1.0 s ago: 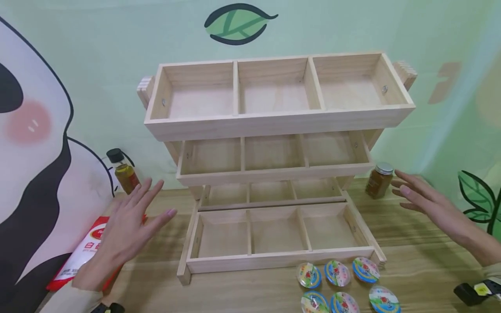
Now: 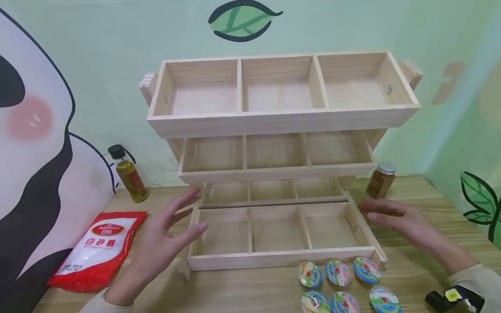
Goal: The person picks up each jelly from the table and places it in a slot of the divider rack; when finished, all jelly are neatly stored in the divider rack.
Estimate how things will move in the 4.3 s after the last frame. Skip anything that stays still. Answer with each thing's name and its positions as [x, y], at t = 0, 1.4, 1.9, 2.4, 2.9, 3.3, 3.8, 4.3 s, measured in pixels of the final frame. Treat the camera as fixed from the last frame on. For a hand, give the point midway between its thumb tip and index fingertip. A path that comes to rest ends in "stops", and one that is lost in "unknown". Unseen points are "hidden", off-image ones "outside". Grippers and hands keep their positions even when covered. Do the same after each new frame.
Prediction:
left hand: [205, 201] [274, 253] [297, 266] [309, 285] [312, 293] [311, 293] [310, 296] [312, 299]

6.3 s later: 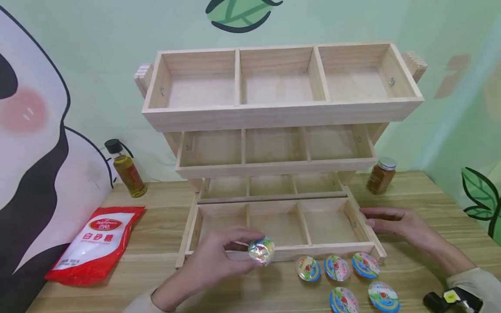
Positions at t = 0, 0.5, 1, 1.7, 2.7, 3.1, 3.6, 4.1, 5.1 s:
yellow jelly cup: [261, 250] [236, 224] [235, 217] stops
left hand: [259, 245] [236, 221] [234, 213] [236, 214] [236, 215] [231, 212] [246, 214] [267, 225] [301, 251]

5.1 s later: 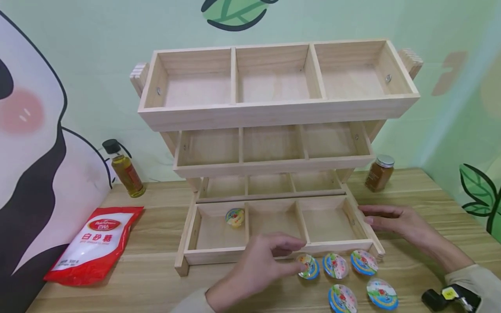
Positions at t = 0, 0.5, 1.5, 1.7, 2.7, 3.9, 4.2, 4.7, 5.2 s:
yellow jelly cup: [308, 267] [308, 267] [309, 269] [310, 270] [310, 271] [292, 253] [272, 242] [243, 227] [232, 223]
left hand: [299, 249] [303, 253] [302, 256] [303, 258] [306, 263] [289, 247] [271, 237] [244, 224] [233, 219]

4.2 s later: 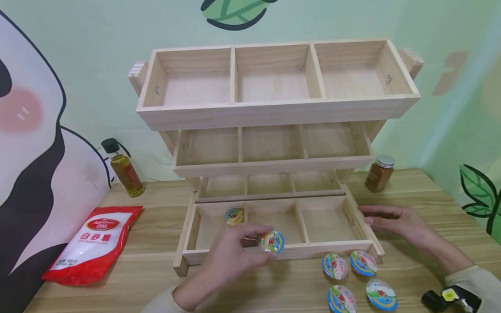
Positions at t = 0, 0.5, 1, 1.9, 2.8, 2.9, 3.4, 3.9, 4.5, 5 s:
yellow jelly cup: [272, 243] [242, 228] [232, 223] [233, 230] [235, 234] stops
left hand: [270, 238] [243, 224] [232, 219] [234, 225] [234, 228] [235, 228] [235, 228] [234, 228] [234, 228] [231, 220]

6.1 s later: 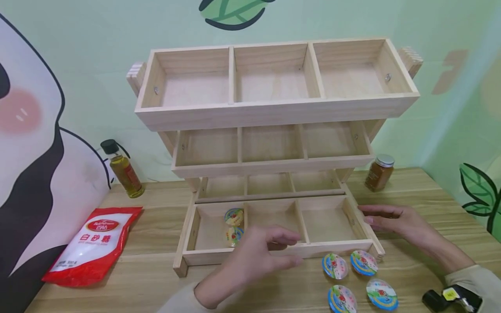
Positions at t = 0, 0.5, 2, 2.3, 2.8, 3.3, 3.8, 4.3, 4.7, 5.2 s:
pink jelly cup: [341, 300] [341, 300] [342, 301] [342, 302] [340, 301] [336, 288] [324, 265] [306, 236] [295, 226] [290, 219]
left hand: [295, 242] [322, 266] [333, 289] [333, 292] [333, 292] [330, 279] [319, 257] [302, 231] [293, 222] [288, 214]

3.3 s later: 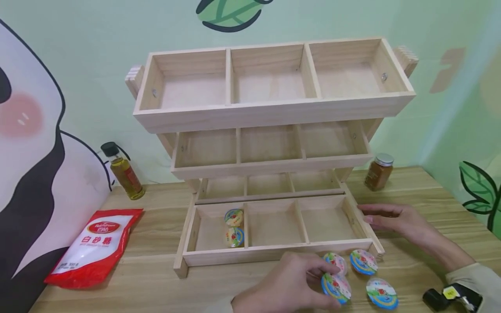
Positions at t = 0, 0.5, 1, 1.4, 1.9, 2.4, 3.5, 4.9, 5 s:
pink jelly cup: [336, 288] [324, 264] [306, 235] [295, 226] [290, 219] [287, 216] stops
left hand: [330, 278] [318, 256] [302, 231] [293, 222] [287, 214] [285, 211] stops

